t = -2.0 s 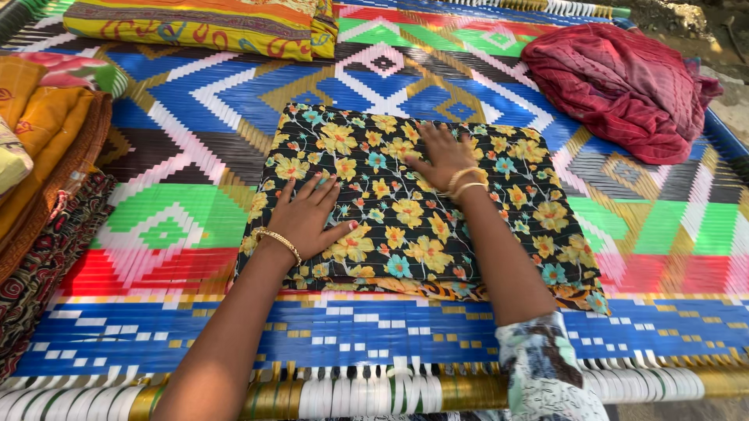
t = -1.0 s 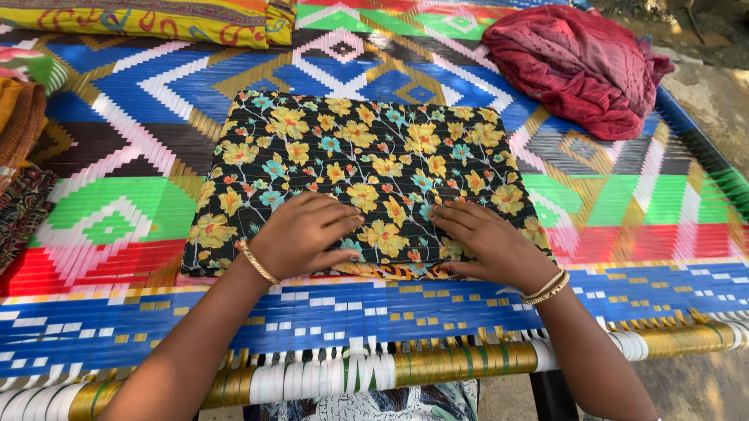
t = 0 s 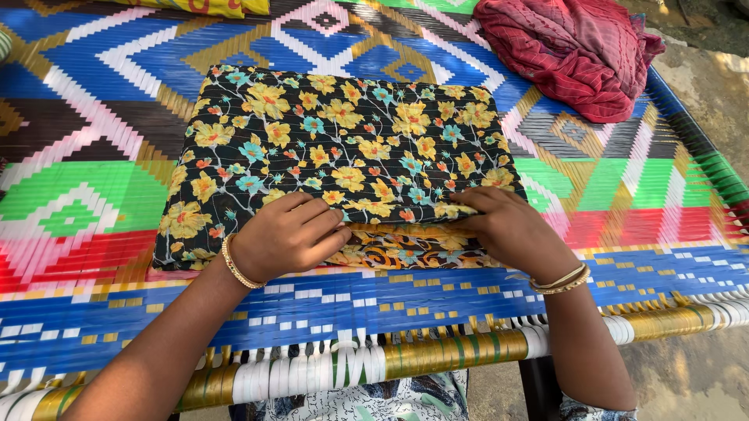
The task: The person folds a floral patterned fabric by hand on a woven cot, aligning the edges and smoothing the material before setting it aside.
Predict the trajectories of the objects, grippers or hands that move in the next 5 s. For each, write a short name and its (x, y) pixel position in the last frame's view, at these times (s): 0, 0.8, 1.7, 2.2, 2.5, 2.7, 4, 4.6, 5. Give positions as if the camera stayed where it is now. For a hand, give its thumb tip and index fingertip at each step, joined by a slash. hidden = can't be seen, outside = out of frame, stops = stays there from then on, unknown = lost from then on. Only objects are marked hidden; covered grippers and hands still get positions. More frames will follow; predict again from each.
left hand: (335, 233)/(339, 231) (332, 232)/(343, 226) (331, 228)/(340, 224) (330, 229)/(339, 225) (331, 229)/(340, 226) (333, 234)/(340, 229) (357, 277)/(376, 226) (356, 275)/(381, 232) (356, 275)/(378, 235)
right hand: (474, 239)/(453, 229) (537, 186)/(533, 168) (529, 192)/(529, 171) (522, 189)/(517, 172) (516, 209)/(508, 173) (550, 183)/(551, 160) (485, 190)/(508, 143) (460, 194)/(471, 153) (447, 200)/(468, 146)

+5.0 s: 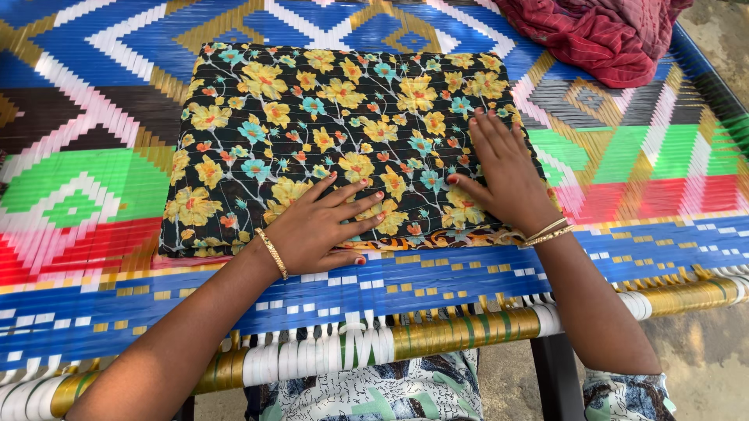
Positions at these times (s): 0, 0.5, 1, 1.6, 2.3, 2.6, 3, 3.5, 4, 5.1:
black floral patterned fabric: (349, 147) (349, 147) (349, 147) (349, 147) (349, 147) (343, 161) (344, 167) (351, 161) (350, 156) (404, 122)
left hand: (360, 259)/(381, 218) (367, 271)/(383, 223) (366, 273)/(384, 223) (361, 267)/(381, 219) (232, 172)/(197, 129) (217, 169)/(155, 128) (210, 164)/(180, 167) (205, 163)/(189, 151) (187, 126)/(196, 114) (278, 182)/(256, 116)
right hand: (452, 179)/(472, 121) (422, 215)/(415, 162) (428, 209)/(432, 156) (434, 193)/(437, 147) (442, 181)/(464, 132) (464, 171)/(499, 128) (393, 126)/(443, 63) (304, 89)/(343, 66) (240, 143)/(280, 99) (442, 86)/(448, 21)

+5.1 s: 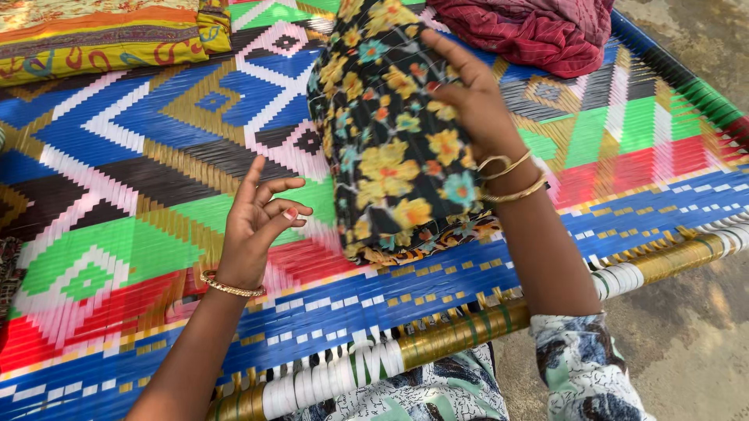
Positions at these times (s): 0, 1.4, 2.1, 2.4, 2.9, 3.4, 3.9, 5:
black floral patterned fabric: (400, 134) (415, 139) (385, 153) (381, 167) (393, 165) (390, 170) (387, 177) (388, 167)
left hand: (292, 210)/(262, 153) (245, 198)/(214, 167) (248, 183)/(241, 179) (319, 219)/(279, 187) (401, 253)/(398, 193) (407, 266)/(414, 220) (402, 271)/(412, 225) (386, 272)/(409, 251)
right hand: (430, 96)/(425, 38) (457, 114)/(453, 85) (444, 152)/(430, 116) (443, 182)/(428, 139) (413, 190)/(391, 154) (377, 125)/(378, 86) (392, 132)/(409, 91) (398, 236)/(378, 185)

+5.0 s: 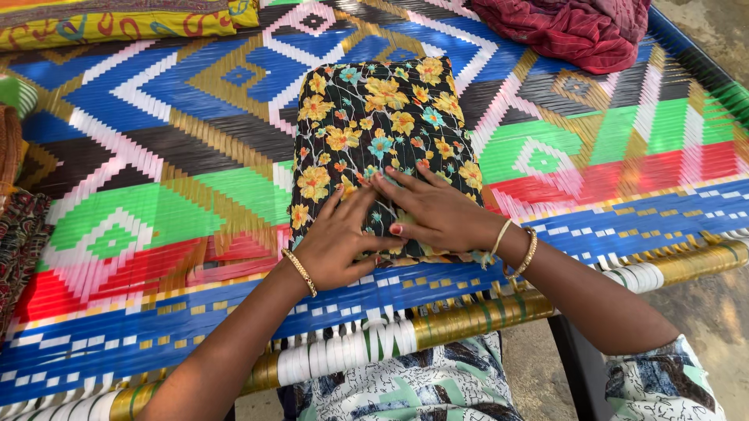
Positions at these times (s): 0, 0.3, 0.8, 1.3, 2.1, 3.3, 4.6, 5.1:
black floral patterned fabric: (386, 159) (386, 158) (386, 158) (386, 158) (383, 152) (402, 137) (392, 142) (391, 147)
left hand: (377, 261)/(402, 244) (384, 251)/(412, 232) (385, 249)/(404, 232) (392, 106)/(385, 75) (318, 100)/(306, 87) (461, 188)/(463, 146) (478, 223)/(478, 202) (443, 257)/(465, 225)
right hand: (392, 228)/(377, 175) (366, 151)/(355, 116) (392, 112)/(428, 76) (398, 121)/(416, 92) (424, 104)/(442, 89) (475, 188)/(477, 154) (510, 163)/(503, 132) (440, 137)/(443, 110)

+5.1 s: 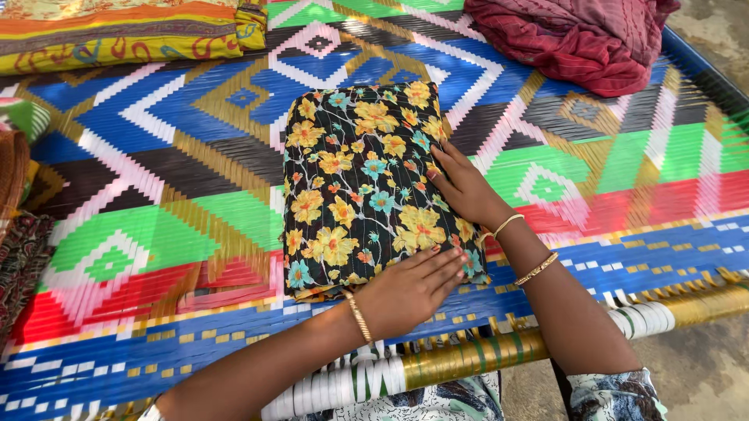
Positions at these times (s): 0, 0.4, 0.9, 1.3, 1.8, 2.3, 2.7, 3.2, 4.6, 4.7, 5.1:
black floral patterned fabric: (374, 189) (370, 175) stops
left hand: (431, 301)/(454, 267) (424, 306)/(447, 274) (426, 315)/(448, 275) (429, 316)/(442, 266) (367, 113)/(364, 90) (348, 111)/(309, 82) (337, 148)/(299, 123) (359, 134)/(335, 108) (364, 170)/(368, 148) (366, 168)/(368, 141) (359, 151)/(326, 128)
right hand: (428, 174)/(431, 146) (369, 231)/(352, 190) (341, 162)/(349, 117) (375, 92)/(398, 67) (374, 109)/(369, 80) (362, 105)/(383, 71) (376, 132)/(405, 97) (362, 136)/(375, 102) (379, 166)/(375, 137) (373, 161)/(370, 130) (381, 142)/(415, 108)

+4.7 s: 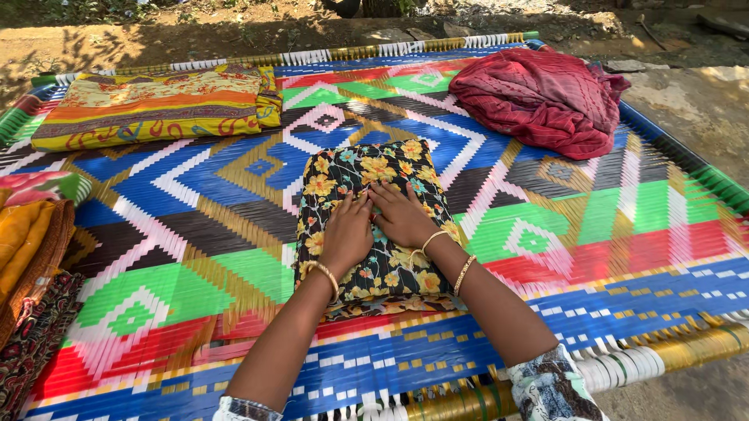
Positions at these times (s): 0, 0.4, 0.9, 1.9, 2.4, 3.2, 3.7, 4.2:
black floral patterned fabric: (377, 227) (377, 227) (373, 223) (367, 226) (370, 233) (370, 233) (363, 230) (362, 224)
left hand: (367, 220)/(369, 197) (361, 206)/(332, 187) (337, 198)/(292, 206) (309, 199)/(286, 195) (350, 195)/(332, 168) (350, 232)/(319, 199) (345, 338)/(331, 258) (308, 324)/(327, 267)
right hand: (373, 214)/(370, 188) (380, 198)/(409, 169) (413, 180)/(442, 196) (407, 182)/(426, 166) (369, 194)/(388, 156) (382, 235)/(398, 189) (398, 306)/(393, 235) (425, 317)/(384, 244)

